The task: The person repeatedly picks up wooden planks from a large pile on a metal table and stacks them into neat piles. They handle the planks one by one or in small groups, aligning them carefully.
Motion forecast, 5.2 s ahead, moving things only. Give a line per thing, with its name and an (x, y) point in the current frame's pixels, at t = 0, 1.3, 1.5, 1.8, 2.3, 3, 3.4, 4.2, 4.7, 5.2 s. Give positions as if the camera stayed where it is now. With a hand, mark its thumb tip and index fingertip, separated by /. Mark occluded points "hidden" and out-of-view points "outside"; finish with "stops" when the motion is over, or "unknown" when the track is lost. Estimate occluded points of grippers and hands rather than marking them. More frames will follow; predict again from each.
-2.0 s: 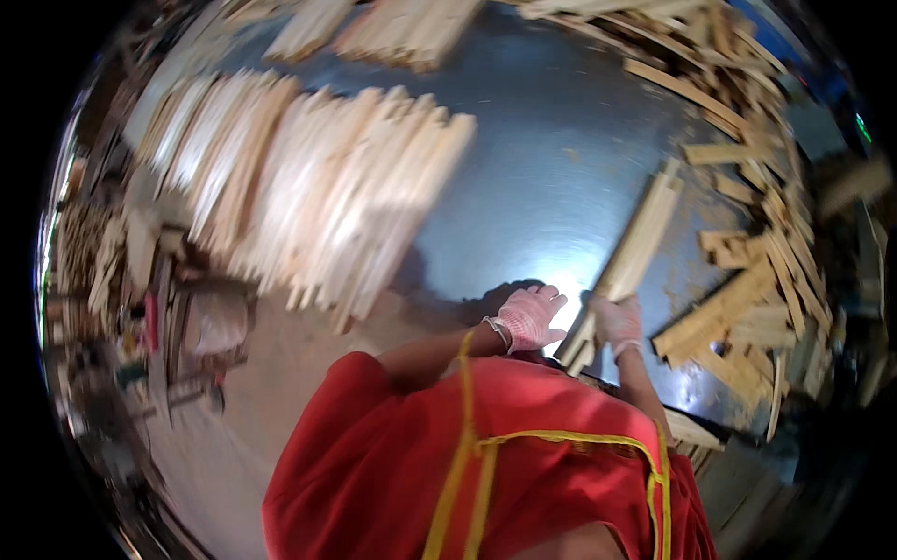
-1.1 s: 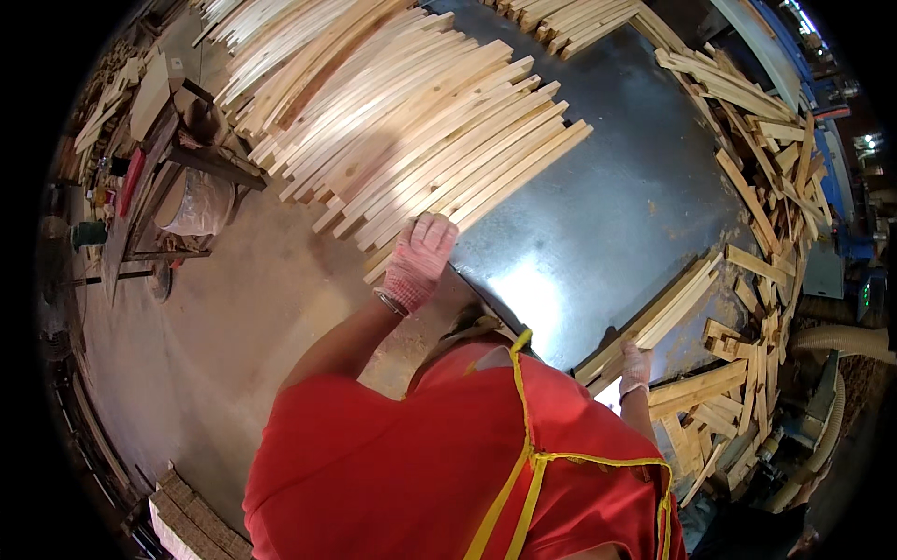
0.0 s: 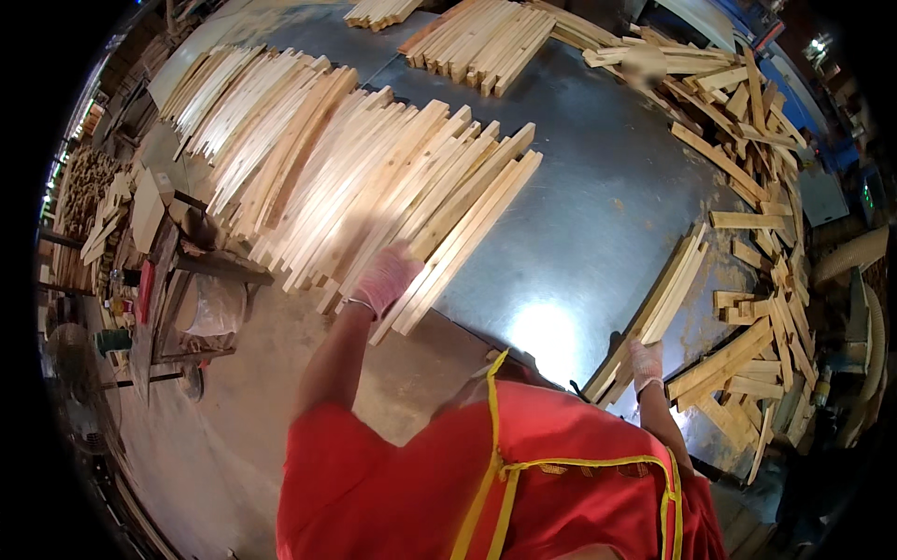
small bundle of pale planks: (460, 241) (543, 212) (543, 212) (543, 212) (543, 212) (543, 212) (543, 212) hidden hidden hidden
bundle of narrow wooden planks: (659, 308) (785, 417) (800, 422) (817, 405) (817, 383) (819, 378) (816, 375) (818, 383) (820, 381) (821, 417)
left hand: (409, 270)/(402, 260) (580, 332)/(598, 301) (630, 319)/(647, 289) (669, 307)/(671, 280) (660, 308)/(664, 281) (664, 318)/(662, 288) (663, 317)/(662, 287) (667, 310)/(665, 283) stops
right hand: (630, 338)/(644, 331) (735, 421)/(744, 418) (764, 419)/(771, 421) (788, 400)/(793, 404) (772, 386)/(783, 400) (772, 394)/(780, 402) (772, 391)/(784, 402) (771, 387)/(783, 400) (770, 389)/(783, 400) (778, 427)/(786, 434)

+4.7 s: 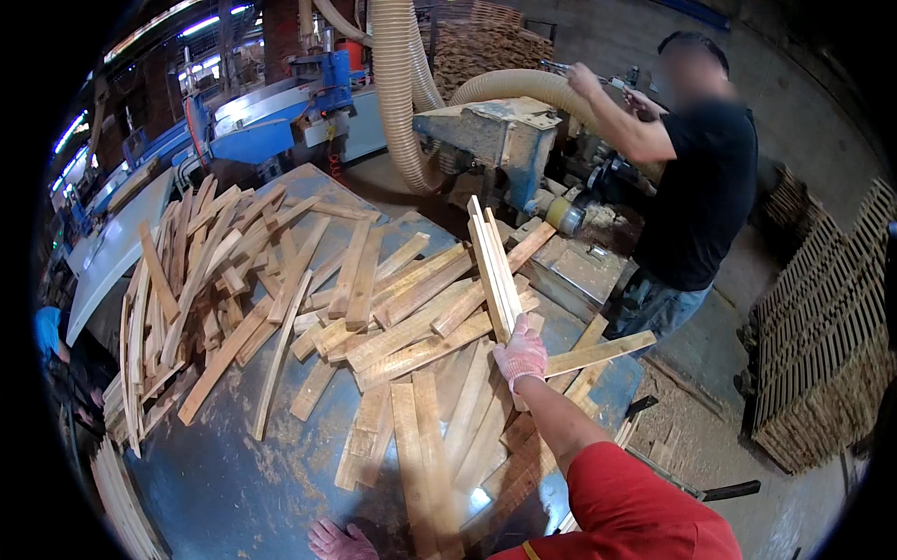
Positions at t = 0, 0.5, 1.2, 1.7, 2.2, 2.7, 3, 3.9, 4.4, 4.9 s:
bundle of narrow wooden planks: (499, 287) (563, 300) (582, 322) (579, 318) (585, 344) stops
right hand: (502, 348)/(528, 317) (564, 340)/(582, 314) (582, 377)/(596, 345) (578, 380)/(597, 347) (527, 508)/(530, 484) stops

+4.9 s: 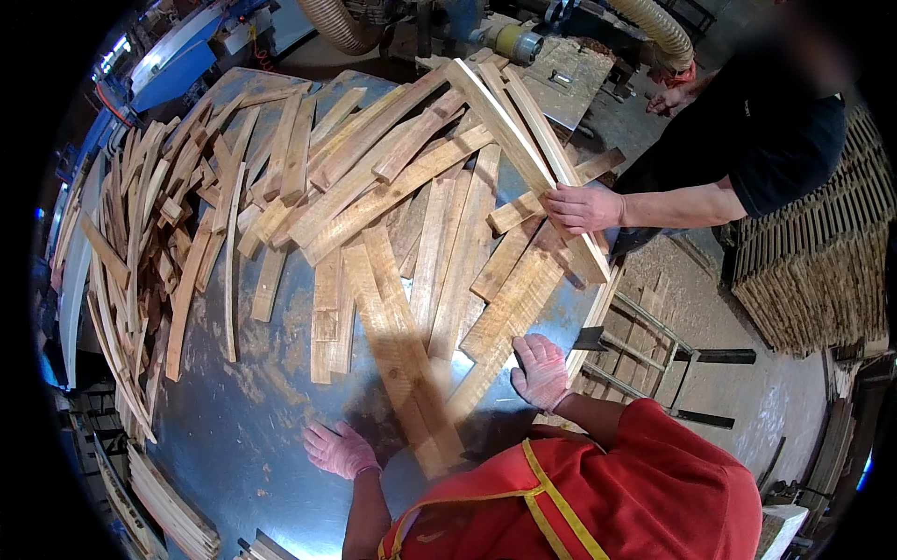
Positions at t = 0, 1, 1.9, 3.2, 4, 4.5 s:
light smooth wooden plank: hidden hidden hidden (386, 426) (329, 476) (341, 426)
tan wooden plank: hidden hidden hidden (432, 387) (398, 407) (371, 420)
left hand: (338, 426)/(310, 424) (338, 425)/(310, 423) (338, 424)/(311, 422) (400, 457)/(406, 438) (333, 502)/(365, 482) (390, 450)/(380, 442)
right hand: (517, 373)/(518, 342) (516, 373)/(518, 341) (571, 234)/(595, 202) (475, 459)/(467, 435) (460, 469)/(455, 446) (425, 484)/(416, 455)

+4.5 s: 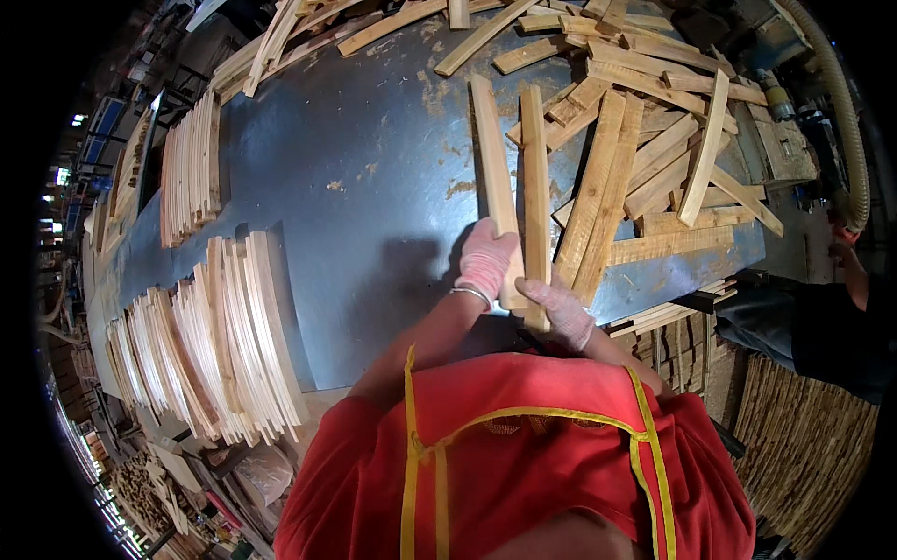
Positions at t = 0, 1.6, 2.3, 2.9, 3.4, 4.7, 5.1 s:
light smooth wooden plank: (496, 185) (393, 210) hidden hidden hidden hidden hidden
tan wooden plank: (535, 199) (536, 226) (612, 0) hidden hidden hidden hidden
pale flat wooden plank: (705, 147) (705, 147) (705, 147) (705, 147) (710, 136) (526, 112) hidden
long golden wooden plank: (590, 185) (590, 185) (590, 185) (590, 185) (574, 161) (283, 308) (281, 336)
long rough golden plank: (611, 199) (611, 199) (611, 199) (620, 199) (624, 185) (573, 243) (573, 243)
left hand: (519, 236)/(506, 228) (390, 308)/(378, 281) (350, 335)/(333, 315) (485, 303)/(487, 269) (528, 268)/(519, 210) (306, 386)/(277, 371) (389, 353)/(365, 328)
right hand: (528, 284)/(526, 262) (529, 316)/(527, 304) (598, 45)/(599, 27) (581, 248)/(612, 223) (683, 199)/(709, 189) (531, 225)/(524, 210) unknown

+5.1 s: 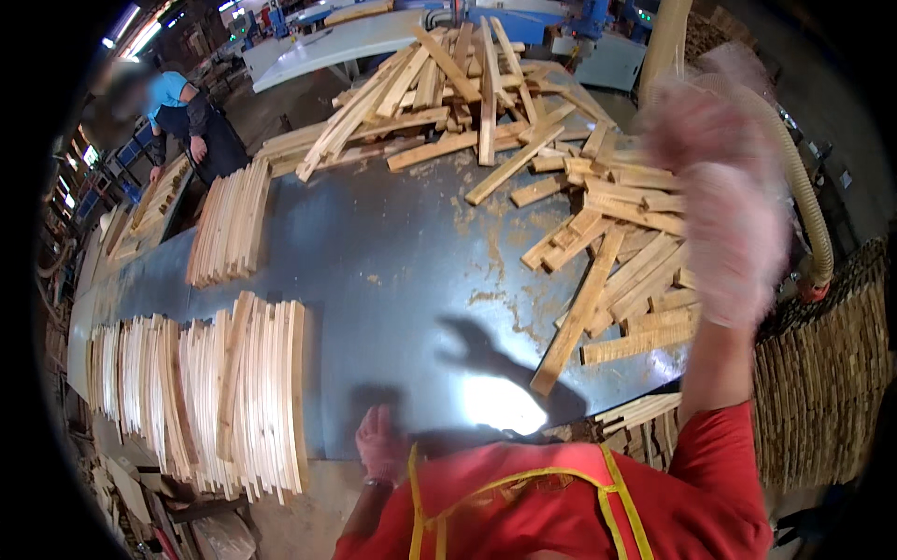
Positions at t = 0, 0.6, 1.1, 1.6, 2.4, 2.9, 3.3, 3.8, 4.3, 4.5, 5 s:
long rough golden plank: (580, 308) (627, 269) (655, 243) (656, 188) (655, 149) hidden hidden hidden hidden hidden hidden
armful of wooden planks: hidden hidden (654, 196) (654, 196) (633, 205) (554, 252) (455, 313) (437, 327) stops
pair of pale planks: hidden hidden hidden hidden hidden hidden hidden (402, 331) (322, 353) (323, 367) (311, 377)
pair of yellowish planks: hidden hidden hidden hidden hidden hidden hidden hidden (451, 317) (397, 349) (332, 372)
yellow-brown wooden plank: hidden hidden hidden hidden hidden hidden hidden hidden (397, 346) (393, 342) (382, 332)
left hand: (400, 432)/(381, 404) (454, 384)/(454, 361) (571, 365)/(558, 325) (581, 254)/(572, 221) (611, 189)/(598, 174) (525, 320)/(505, 287) (425, 398)/(385, 357) (458, 408)/(421, 381) (351, 445)/(322, 422) (342, 451)/(316, 428) (328, 451)/(309, 431)
right hand: (688, 160)/(685, 74) (789, 112)/(796, 47) (816, 186)/(836, 132) (685, 250)/(680, 249) (656, 203)/(654, 227) (567, 283)/(576, 267) (506, 337)/(527, 302) (482, 349)/(485, 314) (454, 348)/(454, 311) (392, 373)/(396, 350) (397, 357)/(404, 329)

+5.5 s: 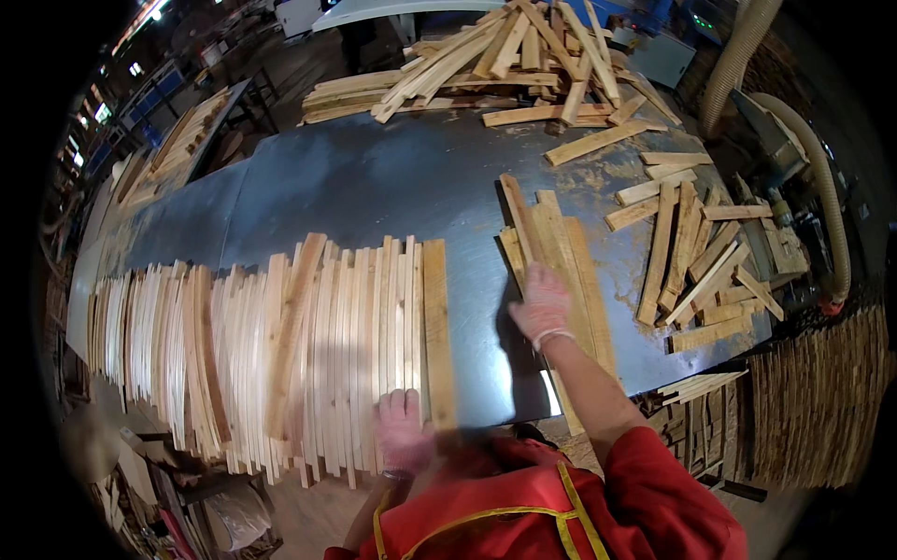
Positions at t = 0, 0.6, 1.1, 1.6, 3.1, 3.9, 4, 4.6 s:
armful of wooden planks: (563, 294) (563, 294) (563, 294) (567, 292) (586, 298) hidden hidden hidden
reddish wooden plank: (530, 259) (437, 323) (443, 339) (443, 339) hidden hidden hidden hidden
yellowish wooden plank: (528, 301) (528, 301) (497, 345) (453, 347) hidden hidden hidden hidden
wide tan wooden plank: hidden (574, 298) (574, 298) (572, 289) (374, 316) (362, 334) stops
two long tan planks: hidden hidden hidden hidden (593, 300) (576, 283) (558, 296) (467, 327)
left hand: (436, 423)/(413, 393) (438, 428)/(425, 400) (412, 464)/(392, 447) (406, 462)/(409, 466) (386, 427)/(357, 398) (382, 421)/(361, 388) (425, 422)/(407, 389) (437, 418)/(427, 394)
right hand: (520, 303)/(529, 278) (444, 383)/(446, 359) (491, 348)/(501, 317) (574, 316)/(593, 289) (372, 410)/(389, 414) (563, 350)/(587, 316) (549, 354)/(557, 323) (458, 435)/(454, 410)

